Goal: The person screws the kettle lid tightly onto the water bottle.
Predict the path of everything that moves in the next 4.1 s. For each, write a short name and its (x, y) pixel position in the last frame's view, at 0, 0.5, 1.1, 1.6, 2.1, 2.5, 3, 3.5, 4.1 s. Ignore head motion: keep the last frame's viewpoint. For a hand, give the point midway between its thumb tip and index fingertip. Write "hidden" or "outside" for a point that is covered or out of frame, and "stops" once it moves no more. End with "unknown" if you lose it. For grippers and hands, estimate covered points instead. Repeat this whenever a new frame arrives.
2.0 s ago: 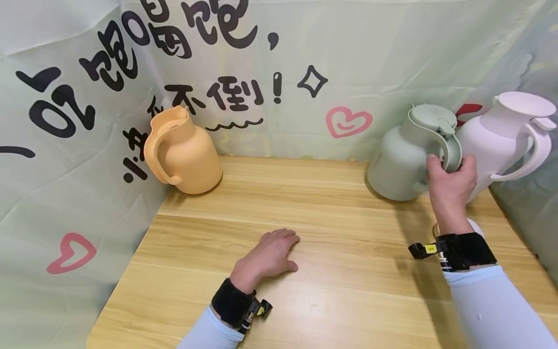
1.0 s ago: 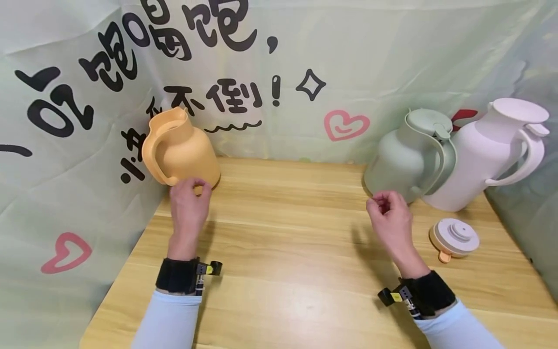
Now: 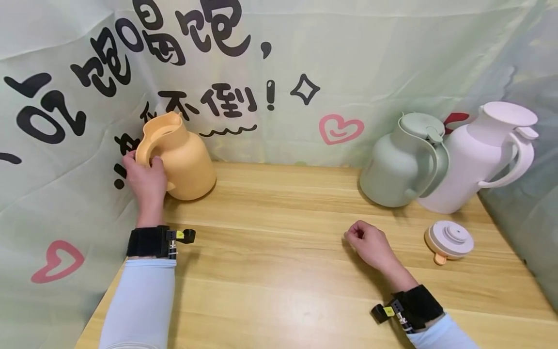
orange thermos kettle: (181, 161) (183, 163) (199, 171) (233, 182) (261, 194) (274, 200) (288, 204) stops
left hand: (147, 153) (166, 155) (182, 166) (221, 185) (258, 209) (273, 219) (290, 224) (295, 223) (297, 223)
right hand: (353, 236) (353, 237) (353, 238) (353, 238) (353, 237) (352, 237) (353, 237) (367, 230) (450, 226)

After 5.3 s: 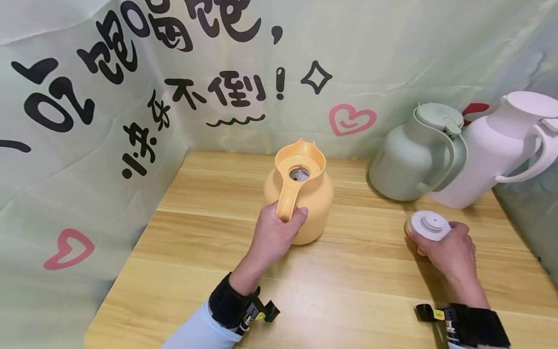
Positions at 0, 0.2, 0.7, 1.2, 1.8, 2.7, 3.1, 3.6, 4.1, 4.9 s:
orange and white kettle lid: (429, 228) (412, 223) (389, 204) (379, 173) (361, 157) (348, 155) (348, 135) (301, 146) (302, 156) (302, 157)
left hand: (307, 217) (307, 217) (309, 218) (309, 218) (310, 218) (310, 218) (313, 218) (321, 218) stops
right hand: (439, 231) (422, 224) (398, 204) (384, 175) (368, 157) (359, 156) (355, 131) (302, 140) (297, 154) (301, 153)

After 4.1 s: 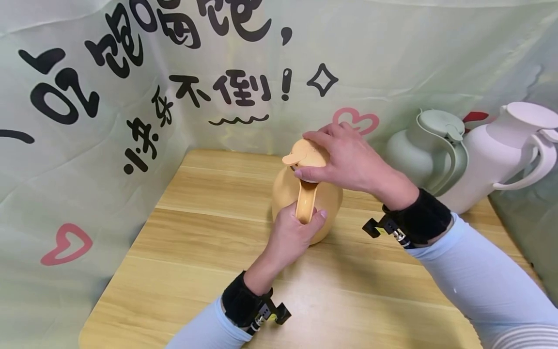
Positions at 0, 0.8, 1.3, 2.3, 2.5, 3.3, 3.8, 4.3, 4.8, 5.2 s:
right hand: (305, 155) (309, 154) (315, 154) (317, 153) (318, 152) (315, 155) (319, 150) (321, 146) (313, 153) (312, 150)

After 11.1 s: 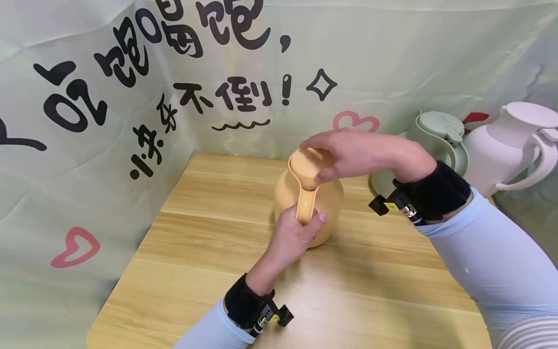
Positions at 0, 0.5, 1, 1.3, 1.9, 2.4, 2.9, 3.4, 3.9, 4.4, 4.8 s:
left hand: (325, 222) (331, 222) (331, 221) (331, 221) (331, 221) (331, 221) (330, 222) (331, 222) (333, 223) (327, 226) (307, 239)
right hand: (313, 165) (315, 163) (311, 167) (311, 166) (313, 165) (317, 170) (319, 172) (318, 164) (330, 158) (318, 210) (324, 207)

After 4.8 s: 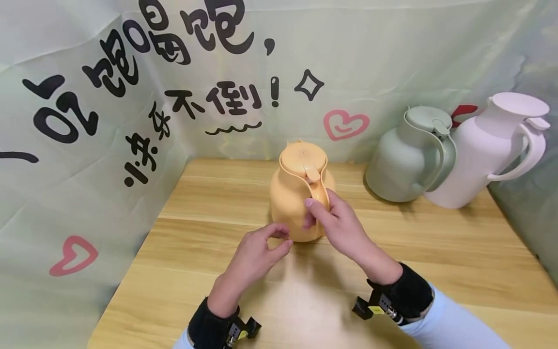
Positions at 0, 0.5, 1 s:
orange thermos kettle: (302, 195) (312, 190) hidden
orange and white kettle lid: (303, 159) (316, 153) hidden
right hand: (311, 206) (333, 192) unknown

